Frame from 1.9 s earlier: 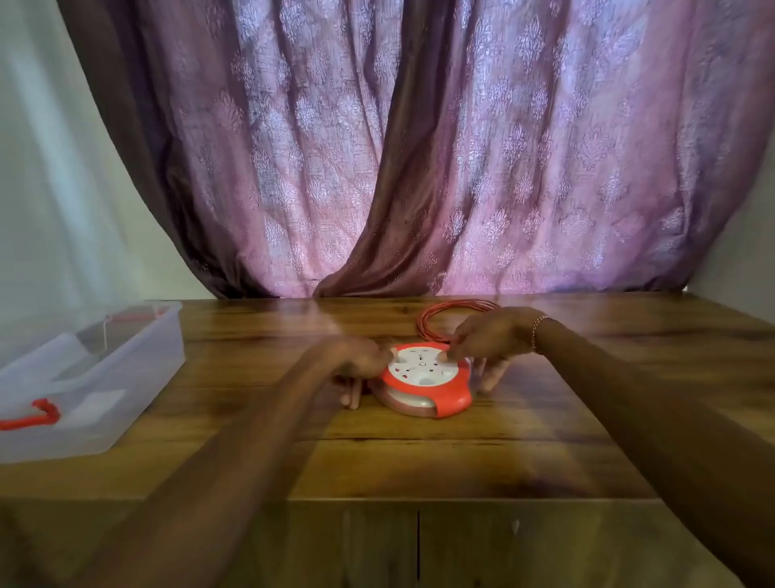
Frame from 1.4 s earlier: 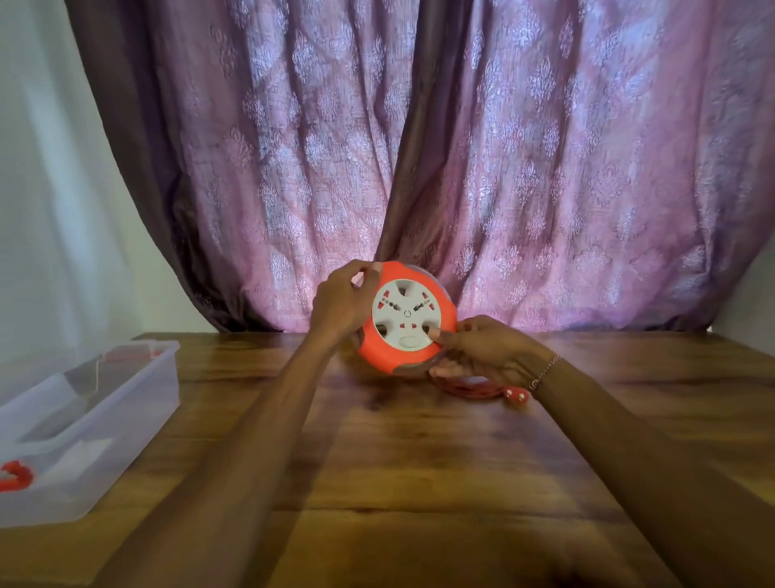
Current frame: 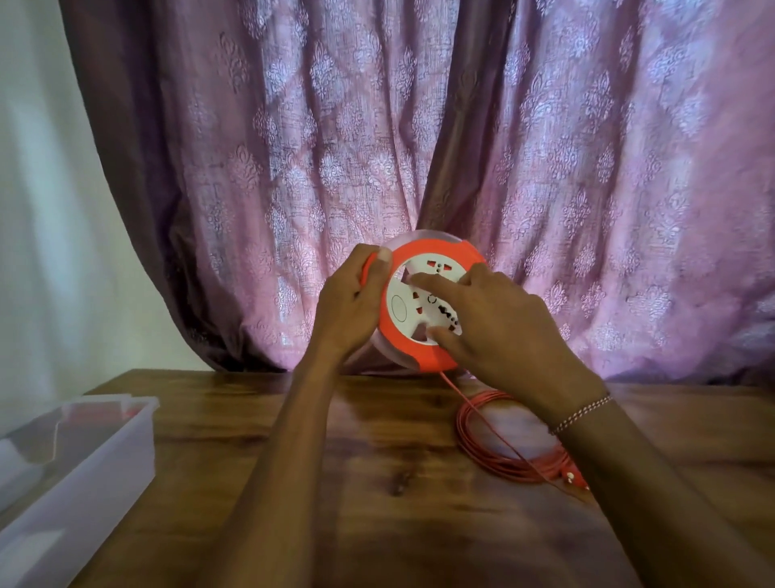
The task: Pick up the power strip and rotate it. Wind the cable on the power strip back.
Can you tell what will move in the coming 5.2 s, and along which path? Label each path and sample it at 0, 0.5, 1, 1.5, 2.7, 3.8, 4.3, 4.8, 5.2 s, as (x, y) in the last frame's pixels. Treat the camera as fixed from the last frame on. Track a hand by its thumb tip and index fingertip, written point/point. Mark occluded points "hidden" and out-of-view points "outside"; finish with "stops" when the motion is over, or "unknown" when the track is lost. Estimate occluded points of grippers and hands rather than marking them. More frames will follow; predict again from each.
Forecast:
round orange and white power strip reel with cord: (429, 302) (444, 302) (445, 297) (449, 303) (456, 298) (460, 294) (455, 285) (444, 261) (448, 266)
left hand: (385, 248)/(388, 271) (401, 243)/(403, 265) (395, 244)/(401, 270) (404, 243)/(405, 268) (405, 239)/(406, 268) (407, 237)/(412, 266) (390, 231)/(396, 250) (377, 222)/(389, 258) (387, 223)/(388, 259)
right hand: (422, 325)/(408, 272) (428, 286)/(455, 268) (457, 310)/(416, 270) (443, 326)/(421, 276) (438, 300)/(455, 255) (448, 294)/(453, 253) (498, 254)/(502, 256) (490, 250)/(500, 255) (479, 300)/(436, 266)

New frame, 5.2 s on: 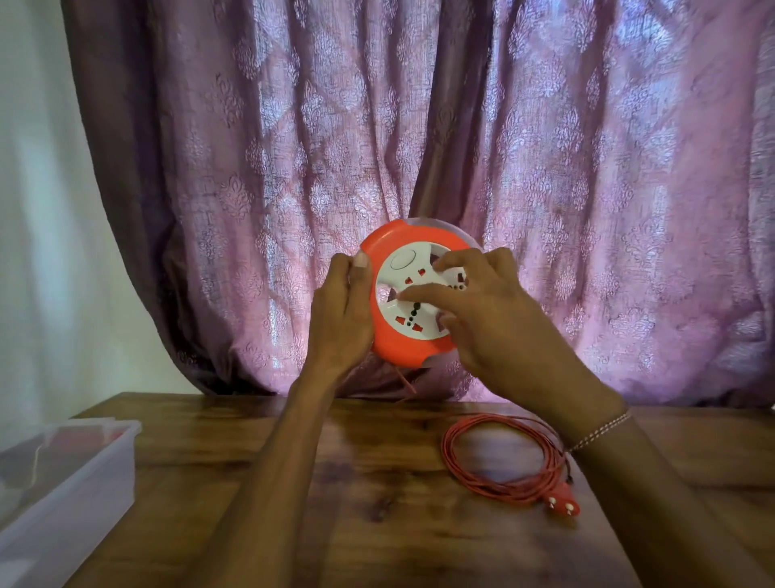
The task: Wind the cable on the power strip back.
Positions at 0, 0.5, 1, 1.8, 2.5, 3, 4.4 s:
round orange and white power strip reel with cord: (420, 291) (434, 300) (441, 301) (445, 304) (439, 301) (444, 303) (440, 298)
left hand: (361, 250)/(365, 284) (382, 258)/(385, 284) (387, 260)/(388, 286) (389, 260)/(388, 285) (382, 256)/(385, 283) (385, 258)/(386, 285) (378, 253)/(383, 281)
right hand: (451, 323)/(409, 291) (446, 330)/(415, 289) (449, 304)/(435, 285) (416, 316)/(436, 256) (463, 331)/(413, 321) (412, 318)/(438, 262) (442, 307)/(434, 276)

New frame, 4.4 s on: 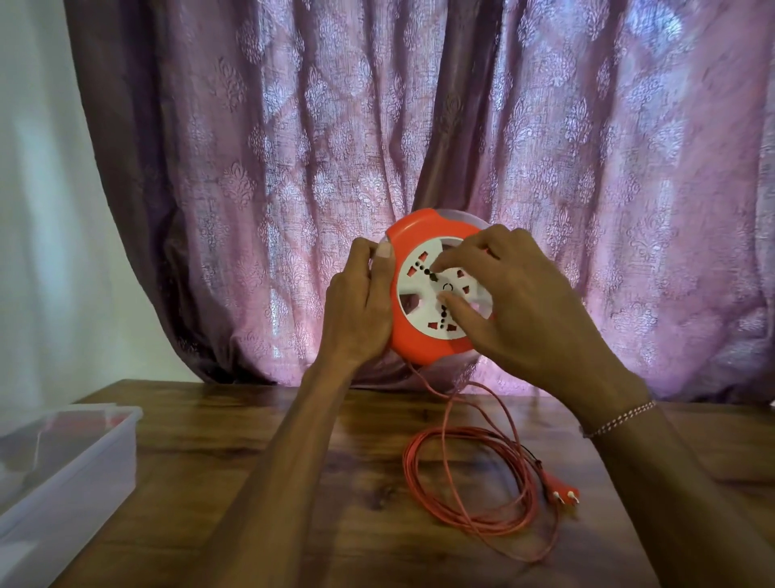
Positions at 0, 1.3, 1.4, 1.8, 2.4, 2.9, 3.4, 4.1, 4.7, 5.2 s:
right hand: (447, 296)/(440, 265) (472, 299)/(435, 276) (465, 311)/(422, 285) (461, 310)/(411, 279) (434, 286)/(433, 257) (469, 314)/(415, 304) (430, 287)/(450, 244) (466, 321)/(419, 294) (415, 307)/(437, 245) (457, 276)/(459, 258)

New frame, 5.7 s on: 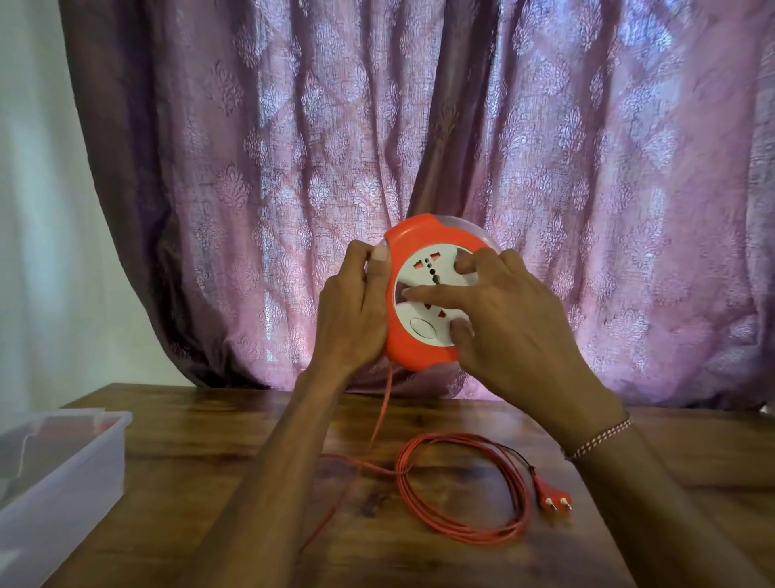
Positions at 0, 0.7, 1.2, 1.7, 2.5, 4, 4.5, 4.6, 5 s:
right hand: (456, 323)/(412, 285) (430, 283)/(449, 253) (464, 323)/(409, 299) (416, 300)/(445, 251) (447, 321)/(414, 283) (408, 307)/(440, 247) (469, 325)/(413, 311) (468, 313)/(414, 302) (422, 295)/(452, 247)

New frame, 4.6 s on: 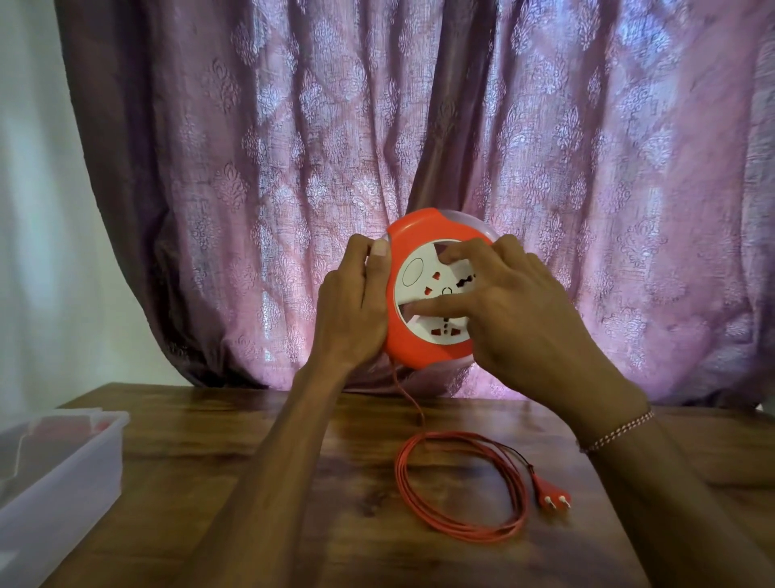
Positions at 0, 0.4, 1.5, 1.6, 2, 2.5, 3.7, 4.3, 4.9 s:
right hand: (468, 311)/(414, 301) (422, 293)/(451, 245) (415, 297)/(449, 244) (416, 296)/(452, 249) (477, 309)/(414, 293) (414, 292)/(450, 245) (441, 290)/(456, 262) (420, 307)/(438, 247) (458, 307)/(418, 301)

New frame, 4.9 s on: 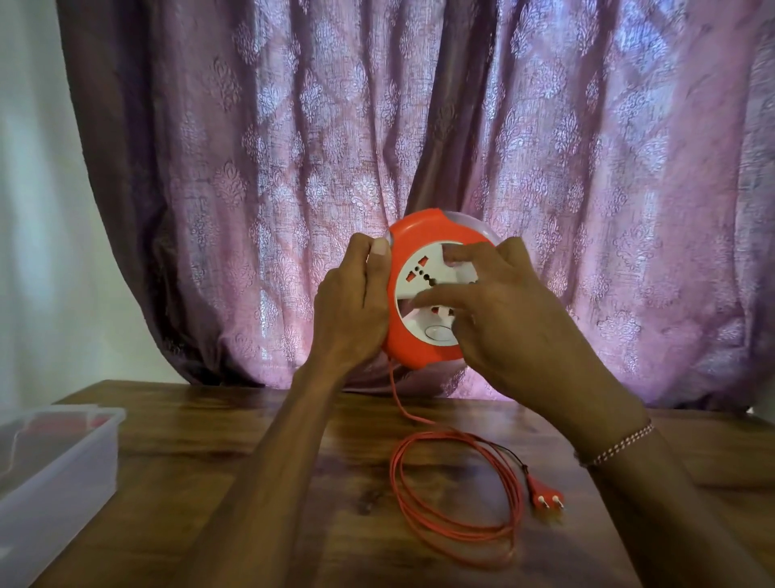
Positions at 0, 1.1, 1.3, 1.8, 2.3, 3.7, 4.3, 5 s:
right hand: (455, 307)/(416, 301) (462, 317)/(406, 291) (449, 317)/(410, 283) (446, 286)/(454, 263) (451, 325)/(409, 277) (420, 290)/(461, 256) (457, 322)/(411, 293) (411, 297)/(446, 255)

